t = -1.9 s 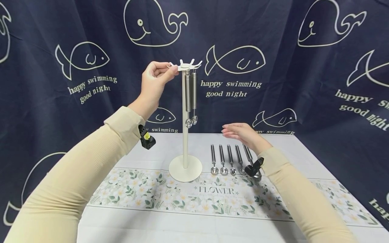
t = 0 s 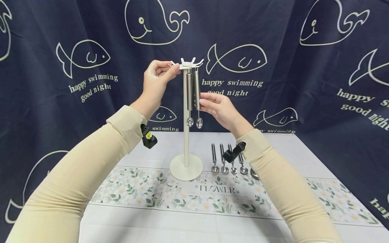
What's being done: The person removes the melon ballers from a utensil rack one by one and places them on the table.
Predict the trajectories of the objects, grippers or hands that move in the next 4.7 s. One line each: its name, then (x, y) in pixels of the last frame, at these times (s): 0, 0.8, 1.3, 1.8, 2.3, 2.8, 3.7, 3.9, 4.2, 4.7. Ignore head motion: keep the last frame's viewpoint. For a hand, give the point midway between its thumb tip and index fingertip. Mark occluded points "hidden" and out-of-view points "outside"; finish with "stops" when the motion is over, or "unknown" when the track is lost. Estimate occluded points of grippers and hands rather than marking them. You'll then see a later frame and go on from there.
stainless steel melon baller: (198, 98) (201, 98) (205, 98) (210, 100) (218, 104) (224, 110) (240, 119) (244, 122) (249, 124) (253, 130)
right hand: (203, 99) (206, 97) (210, 98) (215, 101) (223, 105) (229, 111) (245, 120) (249, 122) (253, 124) (257, 130)

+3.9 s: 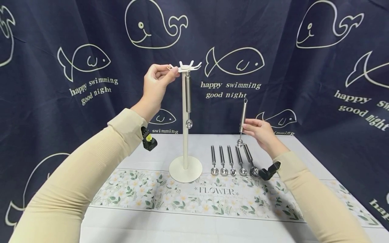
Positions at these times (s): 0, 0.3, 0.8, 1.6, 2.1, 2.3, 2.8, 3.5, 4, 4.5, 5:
stainless steel melon baller: (243, 123) (248, 125) (251, 131) (260, 146) (261, 157) (260, 159) stops
right hand: (247, 123) (252, 126) (256, 131) (263, 146) (265, 158) (265, 160) (264, 162) (267, 161) (267, 155) (259, 144) (242, 132)

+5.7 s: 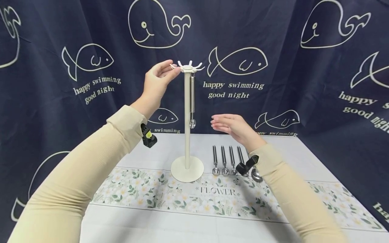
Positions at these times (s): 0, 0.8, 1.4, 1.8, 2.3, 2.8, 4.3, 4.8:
stainless steel melon baller: (192, 100) (193, 100) (197, 101) (196, 102) (197, 101) (197, 102) (206, 103) (209, 106)
right hand: (217, 119) (198, 104) (201, 104) (201, 105) (201, 104) (201, 104) (211, 106) (213, 109)

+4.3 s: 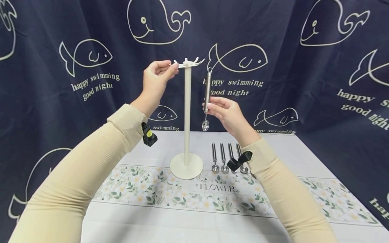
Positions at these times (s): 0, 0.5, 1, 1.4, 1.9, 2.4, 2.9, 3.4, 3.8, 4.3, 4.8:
stainless steel melon baller: (207, 100) (210, 102) (214, 104) (216, 105) (224, 108) (235, 113) (242, 121) (252, 127) (257, 132) (263, 138) (269, 141)
left hand: (178, 64) (178, 64) (178, 64) (177, 64) (178, 64) (177, 64) (177, 63) (177, 63) (178, 64) (178, 72) (178, 80)
right hand: (211, 103) (214, 106) (218, 106) (220, 108) (228, 110) (238, 116) (247, 123) (256, 130) (261, 135) (266, 138) (272, 143)

